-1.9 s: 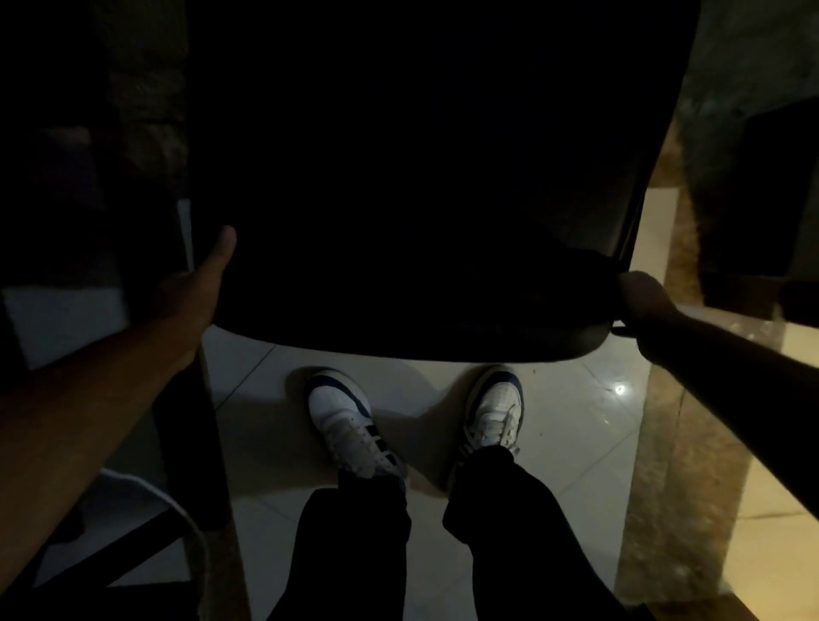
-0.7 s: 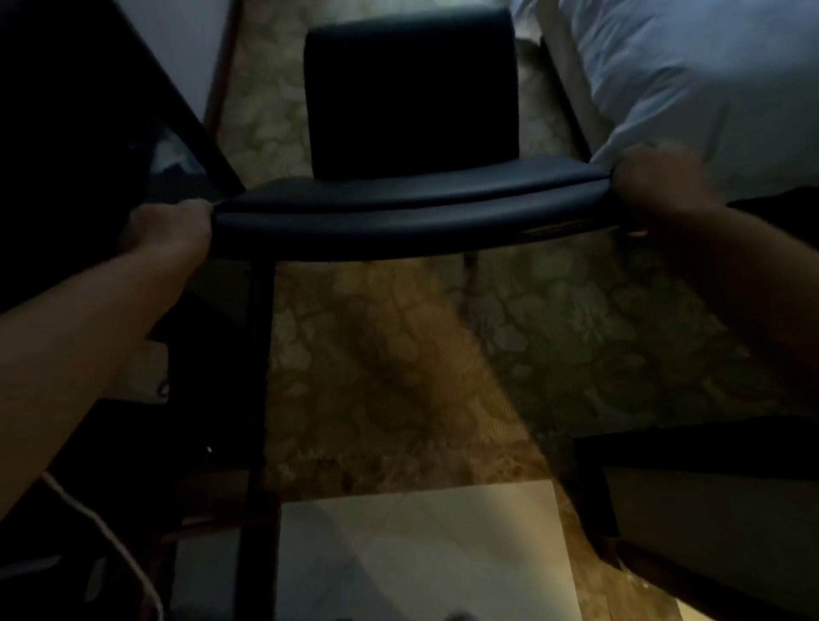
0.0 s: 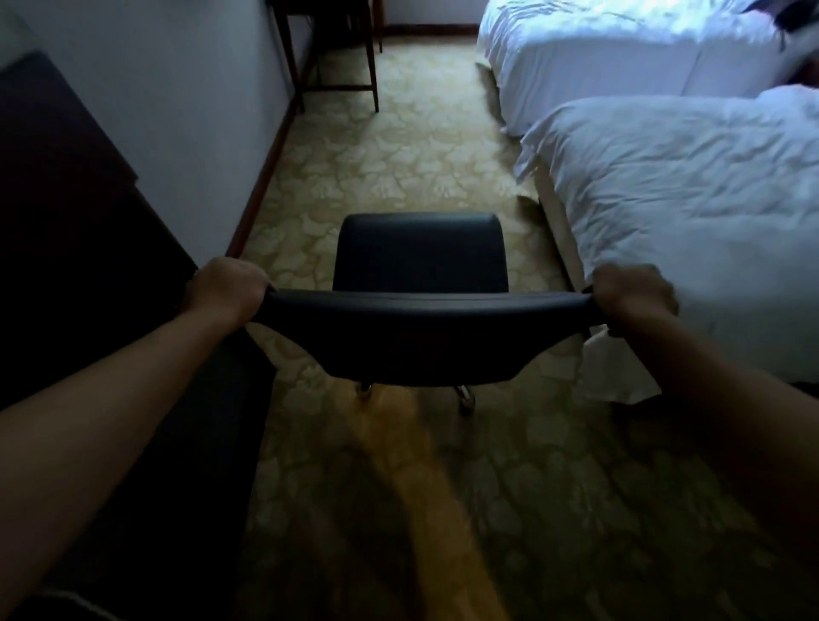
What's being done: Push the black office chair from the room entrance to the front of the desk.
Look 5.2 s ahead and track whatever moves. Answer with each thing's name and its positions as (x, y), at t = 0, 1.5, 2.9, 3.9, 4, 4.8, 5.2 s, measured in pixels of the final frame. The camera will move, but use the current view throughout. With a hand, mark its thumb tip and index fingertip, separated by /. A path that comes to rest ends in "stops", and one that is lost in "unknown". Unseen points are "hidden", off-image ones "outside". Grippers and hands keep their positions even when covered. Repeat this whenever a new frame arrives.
black office chair: (420, 314) (444, 85) (447, 2) outside outside outside outside
left hand: (258, 281)/(259, 286) (364, 26)/(364, 49) outside outside outside outside outside
right hand: (601, 263)/(611, 288) (551, 36)/(558, 57) outside outside outside outside outside

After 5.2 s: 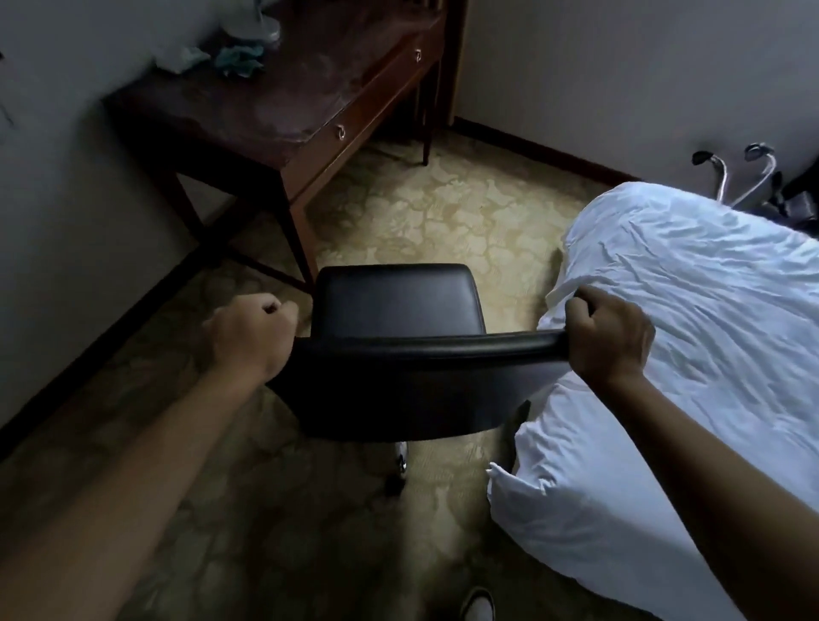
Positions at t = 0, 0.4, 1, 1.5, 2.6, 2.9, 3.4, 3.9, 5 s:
black office chair: (407, 361) (448, 298) (466, 213) (504, 171) (534, 141) (536, 141) (533, 146) (513, 133) (493, 73)
left hand: (286, 301)/(288, 329) (335, 244)/(338, 272) (405, 194)/(401, 210) (487, 148)/(490, 164) (549, 133)/(560, 153) (544, 136)/(555, 153) (510, 133)/(522, 155) (470, 111)/(486, 127) (485, 60)/(492, 80)
right hand: (580, 302)/(582, 326) (601, 227)/(608, 241) (590, 143)/(595, 160) (603, 98)/(613, 105) (581, 80)/(577, 87) (588, 79)/(579, 88) (597, 88)/(596, 100) (584, 65)/(587, 91) (525, 11)/(533, 18)

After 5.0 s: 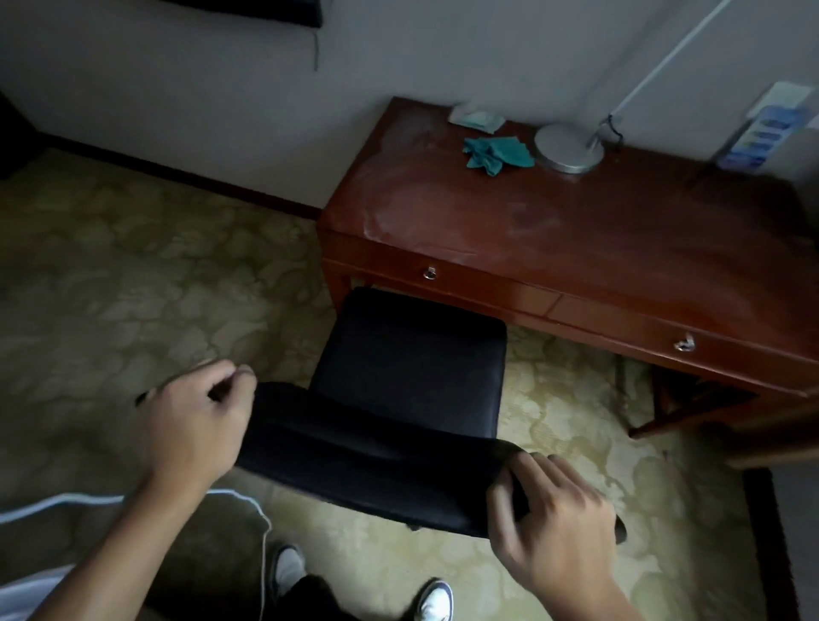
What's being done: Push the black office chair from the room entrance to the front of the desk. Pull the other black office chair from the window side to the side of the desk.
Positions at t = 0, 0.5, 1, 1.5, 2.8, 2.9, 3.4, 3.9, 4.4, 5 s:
black office chair: (399, 429) (449, 378) (455, 305) (446, 256) (448, 275) (448, 275) hidden hidden hidden hidden
left hand: (241, 368)/(235, 397) (293, 312)/(298, 335) (354, 205)/(342, 232) (352, 156)/(346, 179) (656, 351)/(674, 340) (739, 417)/(760, 414) outside unknown
right hand: (510, 466)/(519, 496) (565, 372)/(567, 403) (533, 270)/(544, 291) (522, 205)/(526, 221) (730, 396)/(722, 381) outside/(818, 462) outside unknown

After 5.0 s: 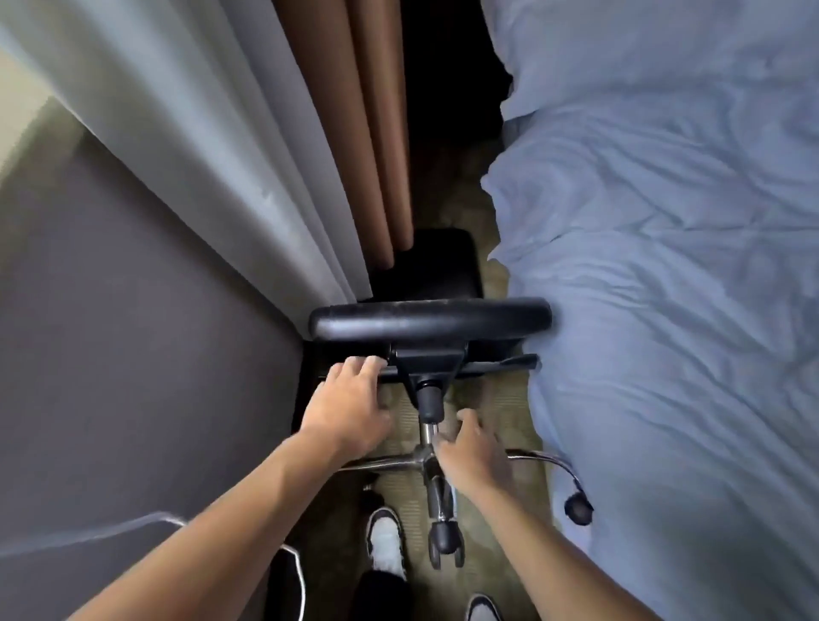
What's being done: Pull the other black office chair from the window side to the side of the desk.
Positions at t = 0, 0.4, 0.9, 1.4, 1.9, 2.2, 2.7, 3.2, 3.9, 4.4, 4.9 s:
black office chair with worn seat: (429, 335) (428, 340) (428, 343) (427, 340) (434, 351) (439, 397) (437, 454) (434, 505) (451, 525) (443, 580) outside
left hand: (389, 402)/(384, 357) (371, 346)/(382, 292) (378, 349)/(385, 309) (376, 353)/(380, 315) (373, 382)/(379, 347) (375, 450)/(377, 411) (345, 552)/(355, 506) outside/(332, 611) outside/(314, 616) outside outside
right hand: (436, 430)/(457, 411) (420, 474)/(437, 453) (423, 484)/(442, 440) (420, 480)/(441, 447) (424, 540)/(443, 494) outside/(445, 583) outside outside outside outside outside

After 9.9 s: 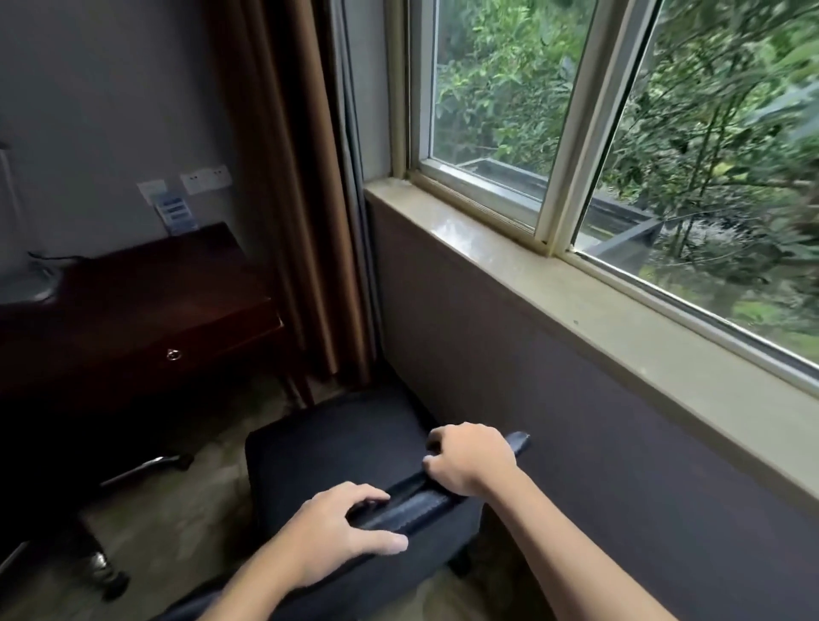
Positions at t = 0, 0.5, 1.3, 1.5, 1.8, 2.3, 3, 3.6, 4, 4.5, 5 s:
black office chair with worn seat: (358, 487) (371, 461) (414, 505) (415, 499) (401, 485) (427, 464) (384, 399) (319, 405) (262, 460) (330, 465) (273, 454)
left hand: (406, 541)/(396, 491) (445, 505)/(427, 458) (330, 518)/(328, 562) (329, 519)/(333, 554) (373, 501)/(354, 534) (407, 482)/(410, 509) (340, 421)/(346, 450) (215, 429)/(218, 458) (88, 508)/(93, 532) (275, 572)/(287, 595) (152, 502)/(167, 531)
right hand: (427, 454)/(429, 447) (444, 430)/(445, 429) (455, 425)/(463, 431) (447, 412)/(446, 415) (463, 389)/(470, 396) (465, 355)/(475, 360) (395, 307)/(412, 308) (334, 315)/(352, 321) (276, 376)/(297, 383) (372, 380)/(395, 378) (289, 350)/(308, 359)

